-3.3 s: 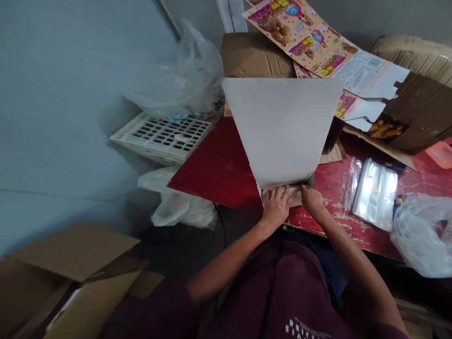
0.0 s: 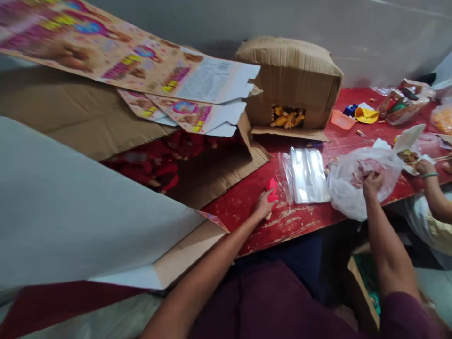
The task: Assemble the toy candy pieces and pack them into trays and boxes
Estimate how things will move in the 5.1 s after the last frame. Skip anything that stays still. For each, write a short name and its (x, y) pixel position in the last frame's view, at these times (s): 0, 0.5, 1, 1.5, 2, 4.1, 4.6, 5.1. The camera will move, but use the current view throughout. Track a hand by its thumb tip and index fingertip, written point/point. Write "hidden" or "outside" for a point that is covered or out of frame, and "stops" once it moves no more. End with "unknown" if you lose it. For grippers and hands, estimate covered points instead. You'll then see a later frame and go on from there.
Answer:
red toy with tan figure: (273, 195) (256, 231) (226, 249) (241, 263) (251, 260) (258, 222) stops
red toy with tan figure: (273, 184) (264, 187) (264, 187) (264, 187) (264, 187) (266, 188) (268, 208) (278, 236)
small clear candy tube: hidden (313, 204) (278, 227) (279, 250) (281, 254) (273, 213) stops
small clear candy tube: hidden hidden hidden hidden hidden hidden (365, 177) (284, 235)
left hand: (277, 201)/(274, 191) (263, 221)/(264, 212) (245, 256)/(248, 239) (255, 274)/(258, 256) (261, 275)/(260, 264) (268, 195)/(265, 180) (272, 205)/(275, 199) (277, 254)/(283, 231)
right hand: (372, 168)/(369, 171) (307, 205)/(302, 200) (254, 243)/(251, 233) (257, 262)/(250, 261) (261, 263)/(271, 262) unknown

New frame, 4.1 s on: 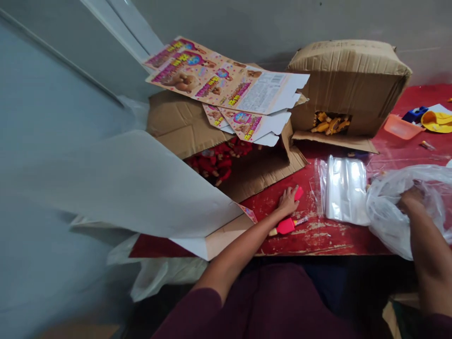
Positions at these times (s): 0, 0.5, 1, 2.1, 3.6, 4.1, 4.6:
red toy with tan figure: (298, 194) (298, 218) (305, 252) (299, 262) (315, 207) stops
small clear candy tube: hidden (432, 212) (316, 258) (302, 265) (324, 222) stops
small clear candy tube: hidden hidden (339, 272) (315, 279) (328, 232) (338, 236) (358, 267)
left hand: (299, 202)/(298, 186) (302, 218)/(306, 211) (301, 278)/(310, 253) (292, 278)/(298, 261) unknown

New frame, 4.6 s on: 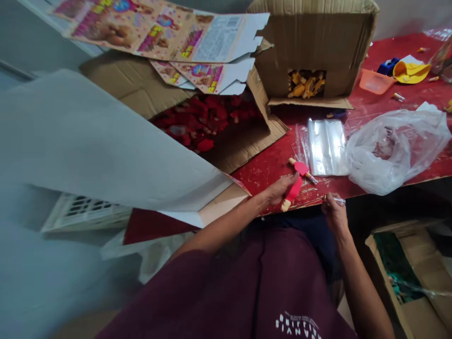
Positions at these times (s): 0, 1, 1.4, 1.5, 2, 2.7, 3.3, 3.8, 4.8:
white cardboard display box: (120, 160) (120, 160) (120, 160) (120, 160) (120, 160) (120, 160) (120, 160) (120, 160) (179, 113)
red toy with tan figure: (294, 190) (265, 224) (276, 239) (279, 242) (275, 242) (274, 236) (274, 232) (270, 196) (222, 190)
small clear candy tube: (338, 201) (280, 216) (285, 231) (287, 233) (287, 237) (284, 232) (280, 230) (286, 208) hidden
left hand: (302, 171)/(301, 182) (270, 233)/(277, 201) (284, 249)/(283, 210) (286, 252)/(284, 212) (283, 254)/(279, 213) (279, 247)/(284, 217) (275, 240)/(277, 227) (247, 202)/(237, 186) (263, 199)/(255, 188)
right hand: (327, 193)/(329, 197) (274, 224)/(278, 217) (276, 237)/(283, 233) (276, 238)/(285, 235) (279, 241)/(284, 238) (275, 232)/(285, 236) (273, 229)/(286, 241) (279, 212)/(282, 211) (225, 195)/(223, 187)

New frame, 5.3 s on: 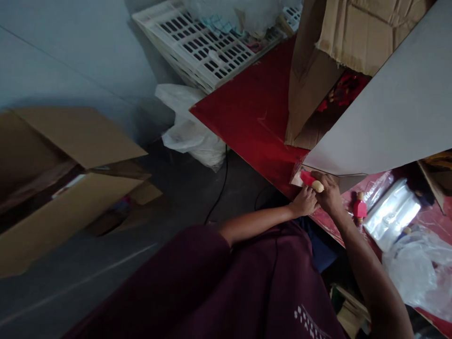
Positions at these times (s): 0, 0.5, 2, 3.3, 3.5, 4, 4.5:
white cardboard display box: (385, 122) hidden (404, 117) stops
red toy with tan figure: (335, 206) (335, 206) (308, 195) (308, 178) (309, 179) stops
red toy with tan figure: (360, 209) (360, 209) (360, 209) (364, 214) (357, 219) (315, 212) (317, 204)
red toy with tan figure: (309, 180) (309, 162) (314, 168) (323, 173) (325, 174) (321, 171) (321, 171)
small clear candy tube: (360, 225) (360, 225) (360, 225) (346, 221) hidden hidden hidden
right hand: (318, 182)/(311, 174) (313, 171)/(313, 167) (309, 199)/(312, 186) (364, 211)/(365, 205) (347, 216)/(351, 206) (316, 216)/(309, 206) (317, 205)/(310, 196)

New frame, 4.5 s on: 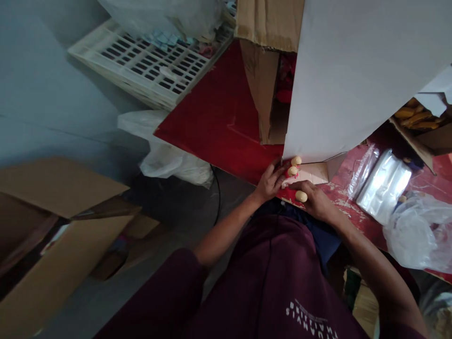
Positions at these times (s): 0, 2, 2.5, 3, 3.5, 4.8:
red toy with tan figure: (291, 172) hidden hidden hidden (270, 166) (270, 166)
red toy with tan figure: (299, 196) hidden hidden hidden (272, 176) (272, 176)
yellow toy with tan figure: hidden hidden hidden (418, 129) (359, 181) (371, 240)
left hand: (284, 178)/(290, 164) (408, 146)/(411, 131) (402, 133)/(407, 118) (410, 138)/(416, 124) (349, 186)/(352, 173) (361, 239)/(359, 227)
right hand: (299, 196)/(289, 190) (435, 242)/(431, 236) (402, 223)/(401, 219) (398, 222)/(401, 219) (414, 227)/(415, 228) (380, 255)/(377, 244)

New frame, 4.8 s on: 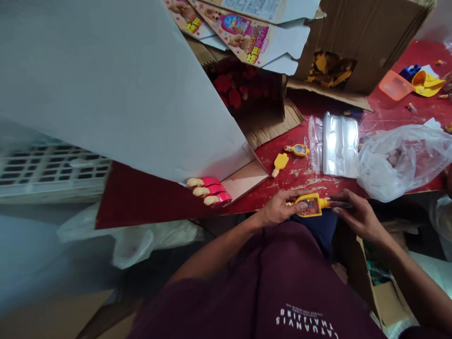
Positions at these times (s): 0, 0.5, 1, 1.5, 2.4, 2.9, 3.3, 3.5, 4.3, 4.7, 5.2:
yellow toy with tan figure: (308, 205) (310, 214) (309, 213) (306, 217) (292, 189) stops
yellow toy with tan figure: (281, 162) (281, 162) (281, 162) (281, 162) (290, 159) (304, 160) (313, 186) (299, 210) (295, 222) (296, 223) (298, 220)
small clear candy tube: (337, 203) (330, 217) (330, 219) (327, 223) (311, 188) stops
small clear candy tube: hidden hidden hidden hidden hidden hidden (338, 184) (324, 201) (318, 225) (317, 227) (316, 223)
left hand: (310, 207)/(313, 195) (307, 219)/(314, 204) (308, 217)/(315, 206) (305, 218)/(312, 208) (290, 172)/(286, 160) (296, 162)/(294, 158) (319, 196)/(313, 190) (310, 217)/(315, 198) (308, 235)/(311, 224) (307, 237)/(309, 230) (305, 234)/(308, 227)
right hand: (334, 210)/(331, 202) (329, 209)/(330, 221) (328, 219)/(330, 223) (325, 222)/(321, 220) unknown

